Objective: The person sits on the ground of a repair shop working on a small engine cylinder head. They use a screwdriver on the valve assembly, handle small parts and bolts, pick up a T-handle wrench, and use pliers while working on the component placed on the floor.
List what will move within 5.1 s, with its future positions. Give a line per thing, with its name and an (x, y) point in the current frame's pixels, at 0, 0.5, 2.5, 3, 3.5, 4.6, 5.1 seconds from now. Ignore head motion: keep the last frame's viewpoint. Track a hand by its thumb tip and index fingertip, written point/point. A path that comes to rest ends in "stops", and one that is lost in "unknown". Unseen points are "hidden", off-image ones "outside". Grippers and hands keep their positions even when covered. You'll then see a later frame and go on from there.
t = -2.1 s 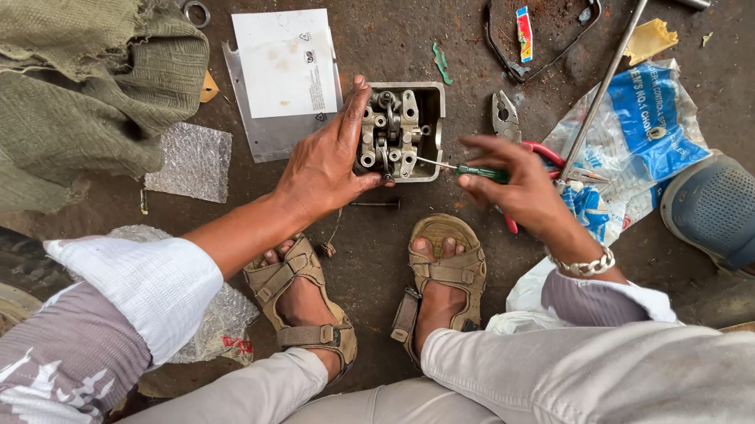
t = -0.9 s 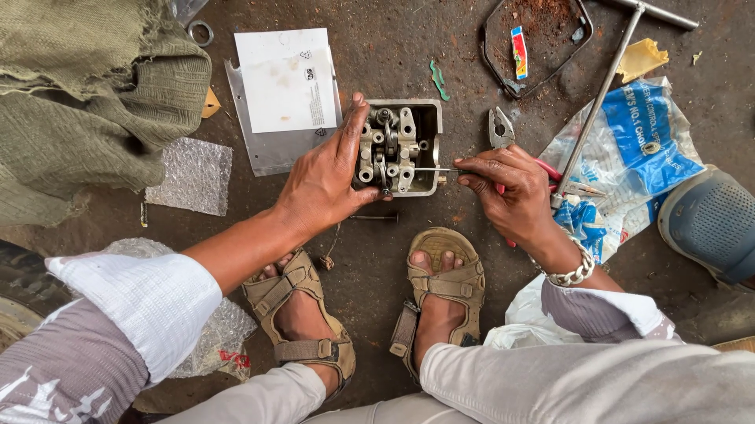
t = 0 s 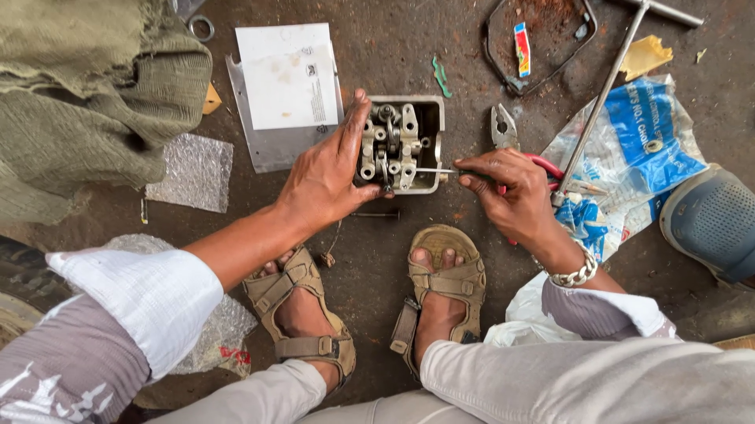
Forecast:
green-handled screwdriver: (464, 172) (463, 169) (515, 138) stops
blue and white plastic bag: (623, 159) (623, 159) (623, 159) (614, 202) (653, 252) outside (688, 73)
right hand: (461, 181)/(457, 165) (461, 179)/(459, 161) outside (627, 138)/(672, 93) (522, 229)/(519, 213) outside outside

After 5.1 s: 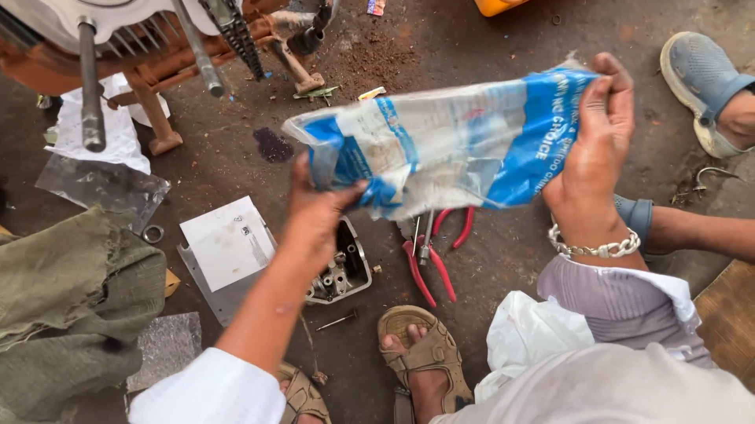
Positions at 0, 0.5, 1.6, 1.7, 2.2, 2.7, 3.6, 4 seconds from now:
blue and white plastic bag: (446, 144) (413, 143) (311, 221) (320, 219) (532, 143) (489, 111) stops
left hand: (361, 182)/(319, 149) (359, 170)/(310, 158) (194, 180)/(217, 170) (201, 186)/(221, 177) (249, 191)/(247, 178) (290, 315)/(297, 250) (317, 328)/(328, 268) (309, 317)/(309, 255)
right hand: (597, 81)/(592, 61) (556, 102)/(536, 97) (398, 259)/(416, 179) (392, 231)/(407, 171) (571, 121)/(591, 100) (514, 229)/(536, 212) (442, 256)/(450, 236) (437, 261)/(443, 240)

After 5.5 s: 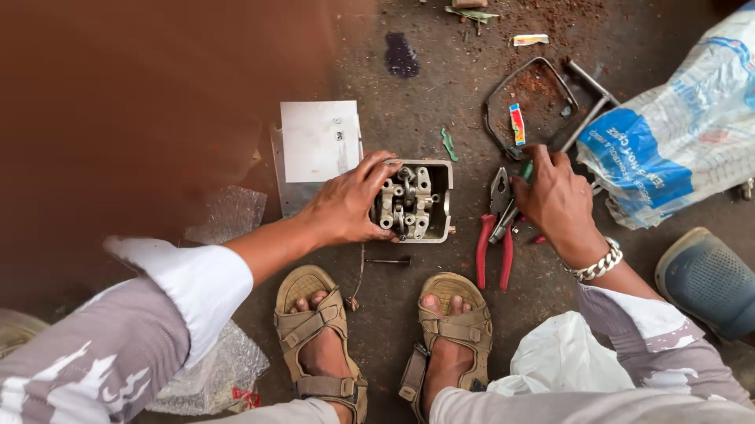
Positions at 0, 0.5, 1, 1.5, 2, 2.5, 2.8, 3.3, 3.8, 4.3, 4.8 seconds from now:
green-handled screwdriver: (519, 188) (519, 188) (509, 191) (507, 188) (431, 155) (436, 181) (434, 179) (444, 170) (445, 164) (445, 169) (440, 166)
right hand: (515, 179)/(528, 148) (504, 181)/(525, 148) (504, 193)/(517, 157) (494, 186)/(529, 151) (415, 174)/(420, 152) (415, 203)/(417, 179) (408, 202)/(409, 177) (417, 185)/(422, 170) (418, 175)/(423, 166) (409, 194)/(406, 178) (391, 233)/(377, 218)

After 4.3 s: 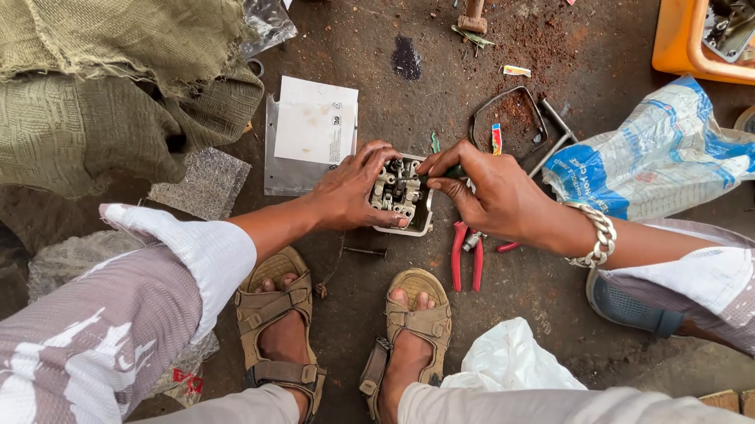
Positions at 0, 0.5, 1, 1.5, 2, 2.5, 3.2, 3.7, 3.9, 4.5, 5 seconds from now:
green-handled screwdriver: (446, 173) (439, 170) (433, 167) (445, 155) (483, 124) (427, 123) stops
small metal nut: hidden hidden hidden hidden hidden hidden (570, 222) (537, 228) (524, 231) (475, 240) (424, 213)
left hand: (402, 228)/(397, 157) (405, 228)/(398, 157) (402, 227)/(396, 155) (405, 227)/(399, 154) (401, 226)/(395, 149) (365, 182)/(374, 143) (243, 234)/(264, 199) (227, 231)/(246, 198) (229, 227)/(247, 194) (260, 230)/(278, 191) (256, 250)/(270, 209)
right hand: (434, 185)/(436, 169) (411, 220)/(405, 202) (419, 176)/(418, 164) (429, 164)/(429, 156) (468, 138)/(472, 101) (495, 215)/(492, 193) (564, 240)/(563, 226) (610, 248)/(600, 231) (623, 241)/(602, 221) (476, 243)/(473, 241) (426, 219)/(428, 218)

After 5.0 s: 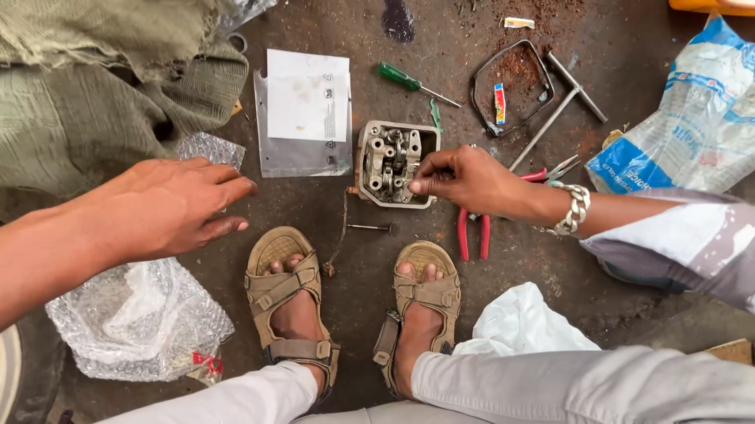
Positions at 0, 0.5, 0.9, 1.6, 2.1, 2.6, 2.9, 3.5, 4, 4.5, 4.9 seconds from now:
small metal nut: (413, 181) (394, 185) (392, 186) (388, 186) (389, 186) (386, 186) (385, 186) (387, 186) (384, 187) hidden hidden
left hand: (241, 228)/(254, 186) (236, 223)/(247, 183) (231, 223)/(245, 181) (234, 220)/(243, 180) (232, 219)/(241, 181) (233, 221)/(246, 177) (232, 220)/(244, 174) (229, 219)/(241, 175) stops
right hand: (414, 187)/(418, 187) (409, 196)/(399, 180) (412, 198)/(395, 185) (401, 200)/(393, 184) (398, 200)/(393, 184) (389, 196)/(405, 186) (393, 201)/(391, 184) (397, 201)/(394, 184) (396, 201)/(393, 183) (393, 200)/(399, 183) (403, 204)/(386, 184)

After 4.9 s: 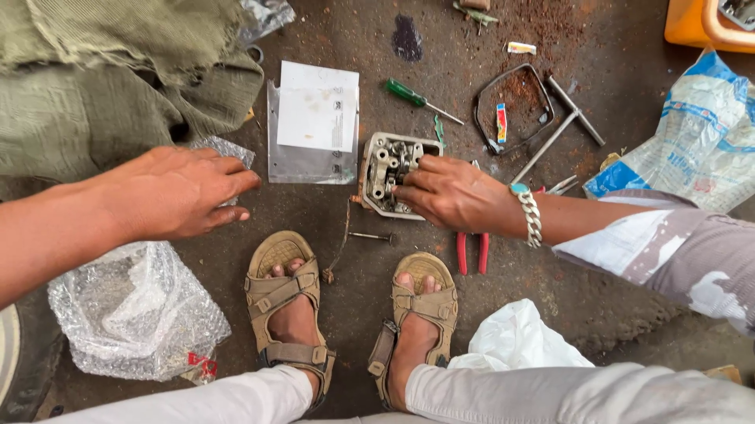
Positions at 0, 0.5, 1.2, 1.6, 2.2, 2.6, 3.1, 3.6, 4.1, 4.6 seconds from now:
right hand: (412, 209)/(396, 189) (410, 204)/(409, 188) (405, 206)/(413, 183) (402, 200)/(423, 184) (405, 201)/(423, 185) (402, 204)/(416, 183) (400, 200)/(424, 188) (408, 168)/(402, 159) (394, 173)/(395, 160) (398, 173)/(402, 167)

